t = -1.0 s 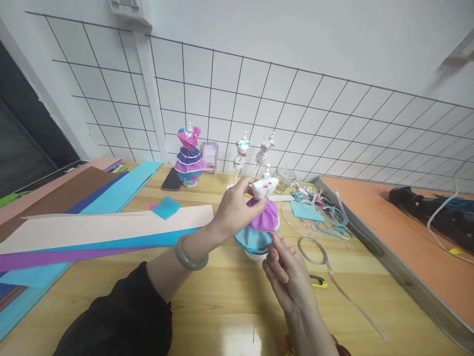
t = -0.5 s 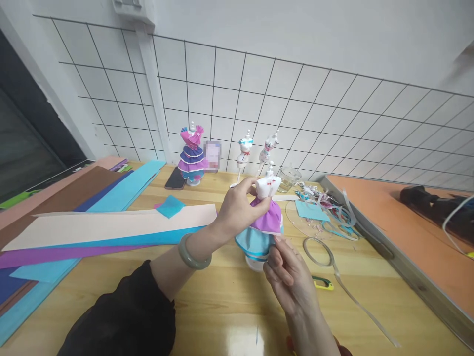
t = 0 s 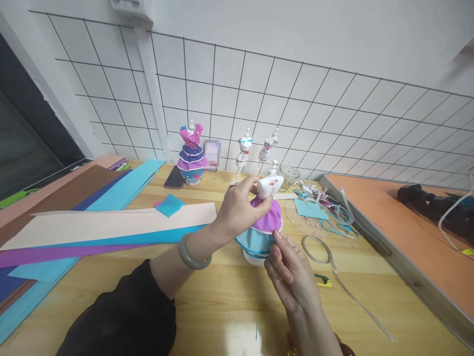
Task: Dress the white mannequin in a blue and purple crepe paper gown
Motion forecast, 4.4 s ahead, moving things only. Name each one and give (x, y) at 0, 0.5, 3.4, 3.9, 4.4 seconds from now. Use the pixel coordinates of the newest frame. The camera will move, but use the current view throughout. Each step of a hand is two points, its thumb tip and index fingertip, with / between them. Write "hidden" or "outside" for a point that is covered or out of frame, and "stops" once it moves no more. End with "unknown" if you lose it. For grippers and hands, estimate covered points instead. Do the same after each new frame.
white mannequin with purple and blue paper skirt: (265, 217) (263, 216) (291, 232) (321, 226) (297, 199)
left hand: (270, 199)/(268, 192) (270, 200)/(270, 183) (276, 215)/(277, 216) (255, 198)/(270, 183) (245, 192)/(251, 183)
right hand: (274, 230)/(276, 251) (296, 227)/(292, 219) unknown

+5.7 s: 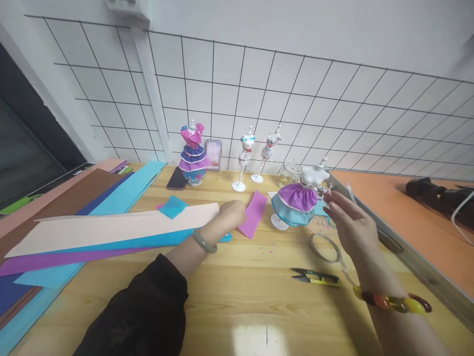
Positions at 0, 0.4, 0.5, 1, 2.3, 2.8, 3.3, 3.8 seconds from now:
short purple crepe paper strip: (253, 215) (257, 211) (259, 210) (264, 263) (259, 260) stops
right hand: (328, 204)/(330, 193) (305, 240)/(305, 229) (292, 247)/(293, 226) (270, 274)/(271, 278) (309, 212)/(307, 219) (312, 211)/(315, 219) (311, 211)/(311, 220) (311, 210)/(315, 217)

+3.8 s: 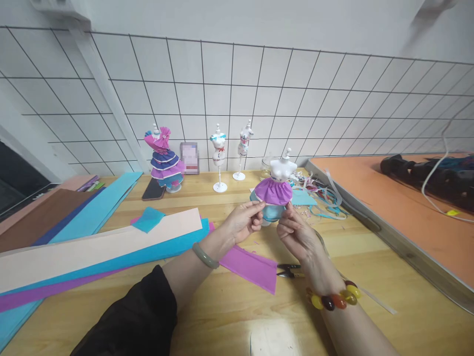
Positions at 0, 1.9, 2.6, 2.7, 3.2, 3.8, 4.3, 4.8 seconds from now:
white mannequin with purple and blue paper skirt: (274, 193) (266, 193) (244, 203) stops
left hand: (269, 204)/(264, 209) (246, 194)/(245, 199) (248, 192)/(251, 184) (248, 193)/(252, 185) (249, 194)/(250, 189) stops

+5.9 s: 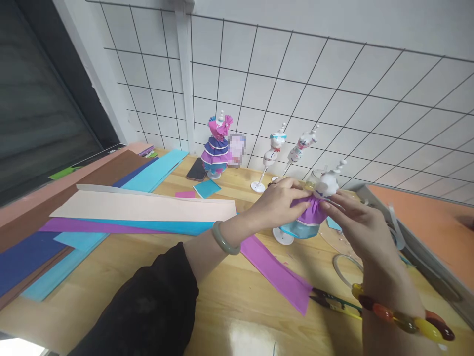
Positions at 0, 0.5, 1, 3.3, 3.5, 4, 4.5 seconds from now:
white mannequin with purple and blue paper skirt: (309, 211) (319, 210) (315, 210) (320, 206) (321, 207) (322, 213) (324, 216)
left hand: (311, 203)/(316, 199) (313, 208)/(326, 196) (308, 205)/(318, 198) (307, 202)/(307, 191) (319, 208)/(322, 195) (317, 214)/(323, 197) (315, 215)/(325, 202)
right hand: (319, 205)/(321, 197) (319, 205)/(335, 217) (322, 201)/(325, 196) unknown

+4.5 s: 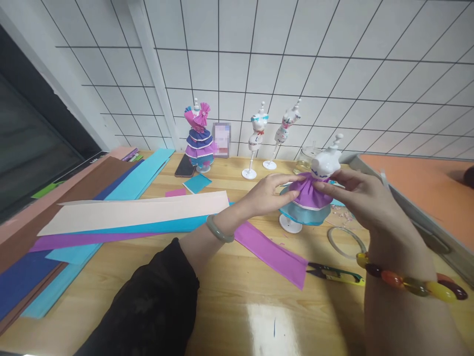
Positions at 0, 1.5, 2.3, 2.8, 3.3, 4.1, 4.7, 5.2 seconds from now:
white mannequin with purple and blue paper skirt: (310, 193) (314, 179) (314, 179) (315, 178) (311, 178) (303, 179) (301, 181) (299, 180)
left hand: (302, 194)/(311, 179) (303, 207)/(300, 201) (300, 211)/(298, 202) (298, 205)/(294, 207) (296, 201)/(290, 204) (289, 200)/(285, 204) (290, 203)/(284, 207) (287, 203)/(281, 205)
right hand: (312, 183)/(313, 178) (324, 165)/(327, 171) (323, 165)/(326, 173) (321, 166)/(328, 172) (315, 169)/(322, 170) (306, 171)/(310, 166) (301, 172)/(306, 173) (305, 172)/(314, 159)

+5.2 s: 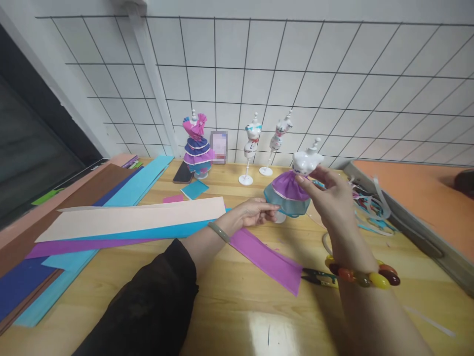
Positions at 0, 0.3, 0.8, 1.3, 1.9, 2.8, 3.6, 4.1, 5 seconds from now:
short purple crepe paper strip: (264, 258) (264, 258) (264, 258) (264, 258) (277, 253) (276, 235) (279, 236) (277, 248) (273, 260)
left hand: (282, 208)/(276, 211) (280, 209)/(274, 212) (283, 215)/(272, 213) (269, 226)/(267, 224) (258, 242)/(253, 238) (251, 253)/(267, 228) (252, 250)/(266, 223) (276, 238)/(273, 221) (278, 252)/(281, 252)
right hand: (296, 178)/(305, 166) (344, 164)/(353, 153) (348, 208)/(348, 202) (286, 253)/(285, 251) (290, 246)/(290, 252) (302, 239)/(301, 229) (306, 236)/(309, 222) (308, 235)/(305, 224) (303, 243)/(297, 231)

